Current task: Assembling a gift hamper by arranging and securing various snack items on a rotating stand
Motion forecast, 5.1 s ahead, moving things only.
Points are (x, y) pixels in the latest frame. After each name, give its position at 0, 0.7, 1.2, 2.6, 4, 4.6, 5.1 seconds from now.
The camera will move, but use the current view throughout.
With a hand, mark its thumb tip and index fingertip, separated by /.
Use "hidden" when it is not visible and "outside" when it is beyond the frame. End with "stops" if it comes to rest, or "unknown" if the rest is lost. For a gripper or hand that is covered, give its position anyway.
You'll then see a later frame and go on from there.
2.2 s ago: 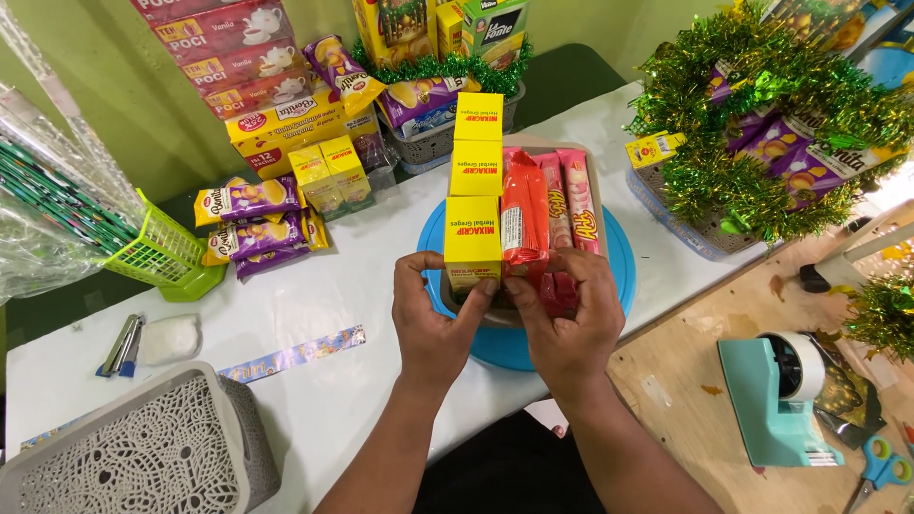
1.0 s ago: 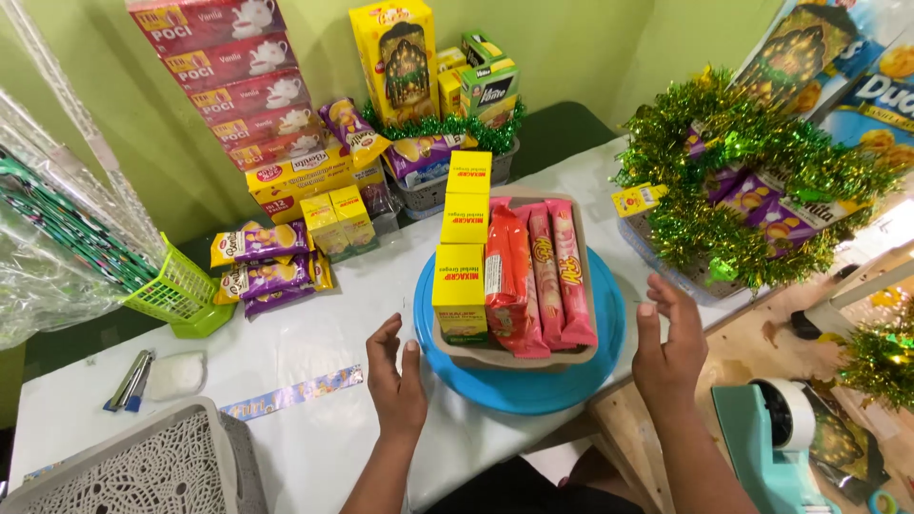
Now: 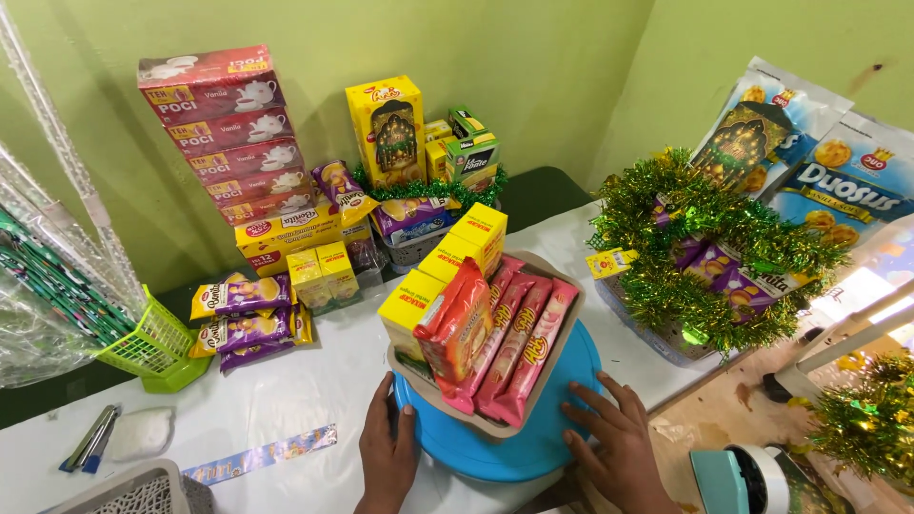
right hand: (566, 432)/(563, 406) (515, 492)/(499, 478) (588, 407)/(600, 374) (585, 408)/(591, 386) (581, 408)/(590, 384) (583, 408)/(594, 387) (579, 422)/(590, 397)

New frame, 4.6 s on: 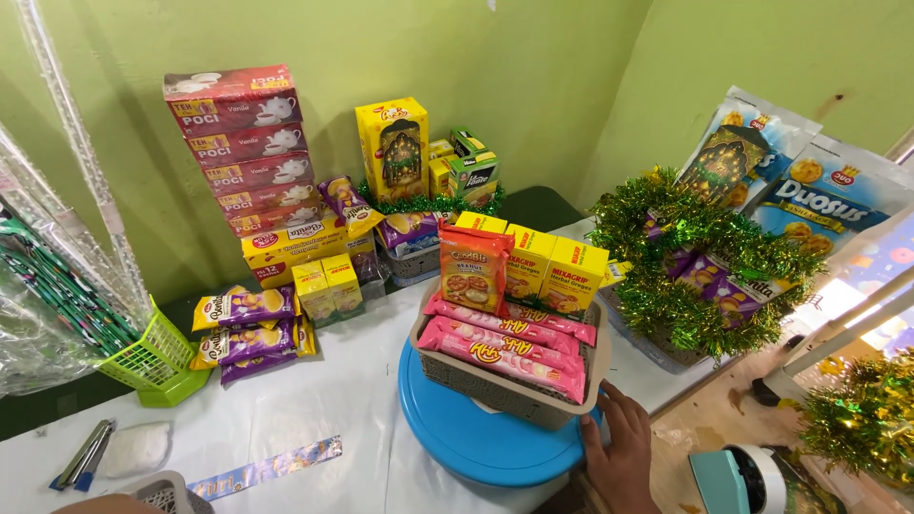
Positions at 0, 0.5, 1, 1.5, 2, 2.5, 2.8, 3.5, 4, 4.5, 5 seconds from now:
right hand: (586, 416)/(594, 395) (582, 430)/(591, 406) (561, 466)/(566, 442) (546, 476)/(550, 456) (578, 451)/(577, 431) (591, 429)/(590, 401) (589, 413)/(589, 388) (596, 399)/(596, 369) (591, 419)/(591, 397) stops

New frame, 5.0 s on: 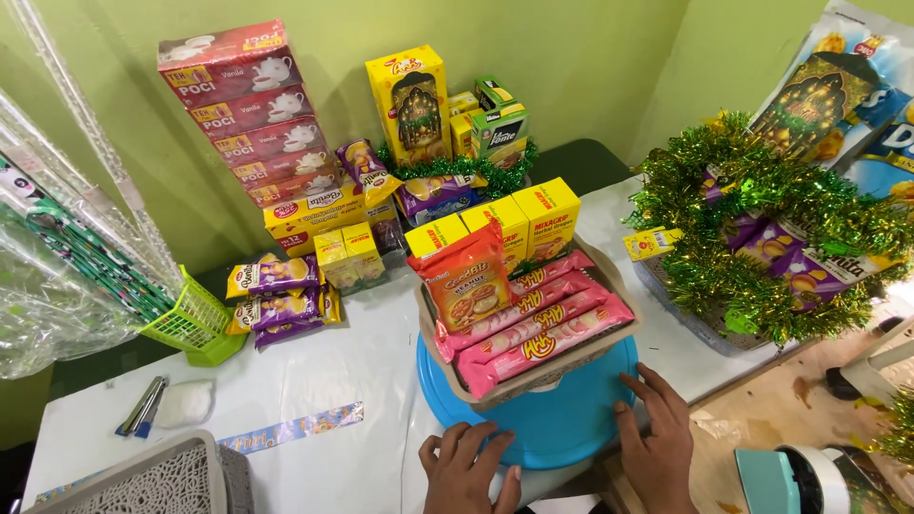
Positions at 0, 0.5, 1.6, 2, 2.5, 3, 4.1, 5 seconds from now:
purple and yellow Bonita snack packet: (367, 170) (367, 170) (362, 170) (356, 181) (285, 193) (419, 127) (534, 238) (533, 244)
left hand: (519, 466)/(510, 438) (430, 414)/(421, 427) (377, 184)/(363, 196) (349, 192)/(342, 181) (266, 208)/(255, 187) (342, 65)/(339, 60) (549, 201)/(546, 174) (527, 224)/(521, 202)
right hand: (624, 405)/(624, 379) (626, 403)/(624, 378) (625, 400)/(622, 378) (626, 402)/(619, 378) (605, 412)/(610, 392) (595, 429)/(605, 413) stops

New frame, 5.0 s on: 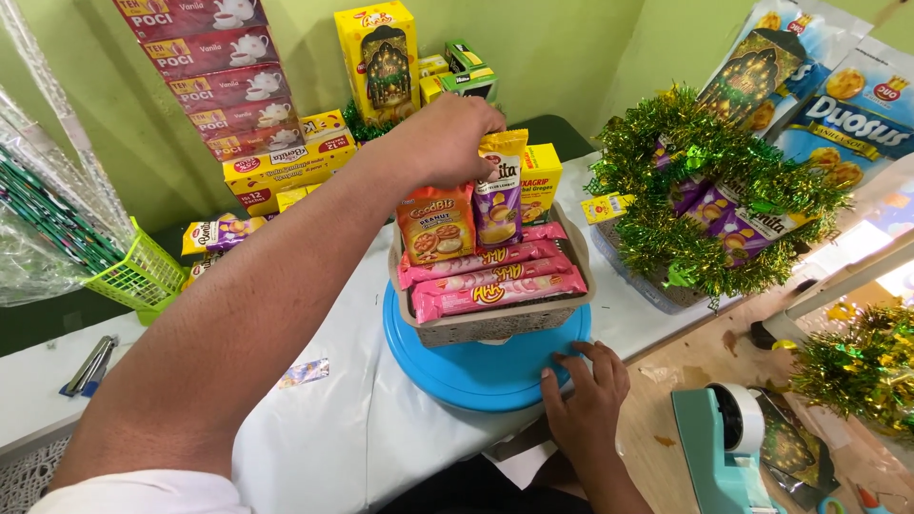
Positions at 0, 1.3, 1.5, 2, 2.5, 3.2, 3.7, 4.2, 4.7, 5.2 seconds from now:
purple and yellow Bonita snack packet: (498, 191) (518, 179) stops
left hand: (494, 172)/(489, 151) (512, 133)/(514, 81) (486, 112)/(473, 51) (366, 271)/(360, 250) (382, 317)/(375, 291) (400, 326)/(391, 292) (400, 327)/(391, 294) (391, 323)/(388, 293) stops
right hand: (548, 371)/(556, 360) (536, 380)/(538, 378) (530, 385)/(533, 382) (509, 405)/(506, 394) (488, 428)/(488, 401) (496, 414)/(493, 402) (523, 396)/(523, 394) (558, 372)/(560, 372) (567, 369)/(571, 357) (550, 374)/(556, 377)

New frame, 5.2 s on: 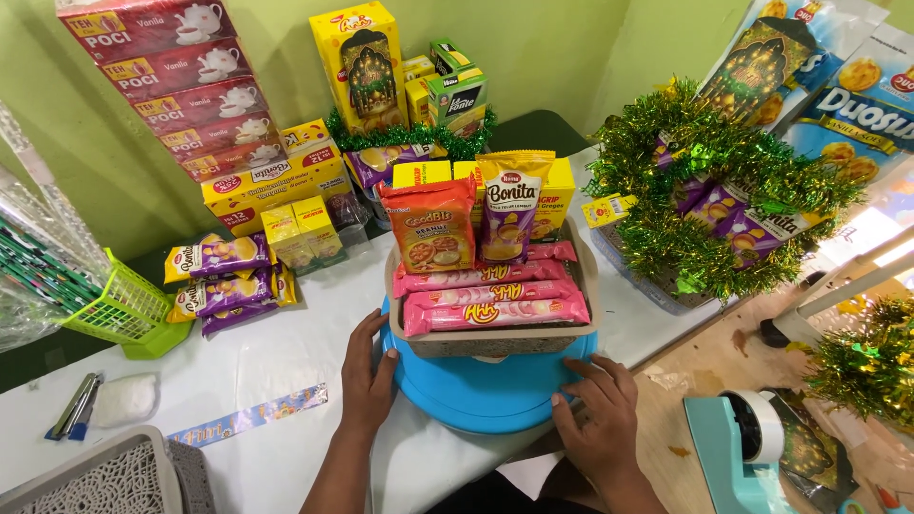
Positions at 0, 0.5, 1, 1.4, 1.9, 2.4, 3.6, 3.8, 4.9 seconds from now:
blue rotating stand: (488, 364) (487, 364) (485, 363) (476, 360) (476, 348) (478, 348) (485, 364) stops
right hand: (557, 394)/(563, 396) (518, 445)/(519, 442) (549, 399)/(565, 353) (541, 410)/(541, 387) (487, 469)/(480, 437) (491, 458)/(485, 428) (571, 382)/(580, 350) (556, 395)/(561, 373) (567, 384)/(569, 357)

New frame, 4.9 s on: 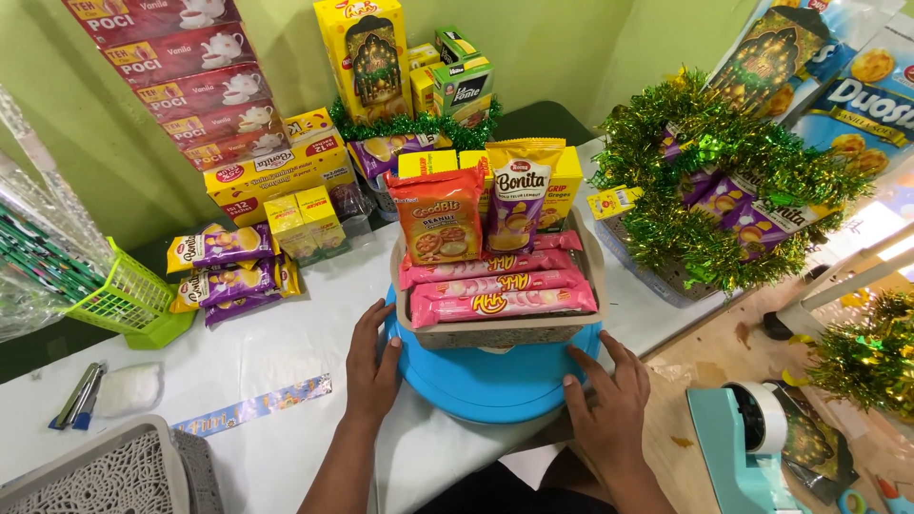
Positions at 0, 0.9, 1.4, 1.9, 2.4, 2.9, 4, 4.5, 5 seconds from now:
blue rotating stand: (493, 357) (493, 338) stops
piece of clear tape: hidden hidden hidden (804, 502) outside outside (706, 460) (586, 336) (554, 316)
left hand: (394, 338)/(389, 305) (665, 501)/(688, 493) outside/(781, 495) outside/(775, 484) outside/(770, 486) outside/(769, 488) (700, 453)/(698, 443) (570, 352)/(562, 348) (561, 331)/(551, 321)
right hand: (573, 376)/(574, 349) (806, 486)/(795, 483) (786, 492)/(782, 496) (792, 491)/(789, 507) outside outside (706, 462)/(705, 457) (595, 412)/(614, 325) (579, 320)/(581, 310)

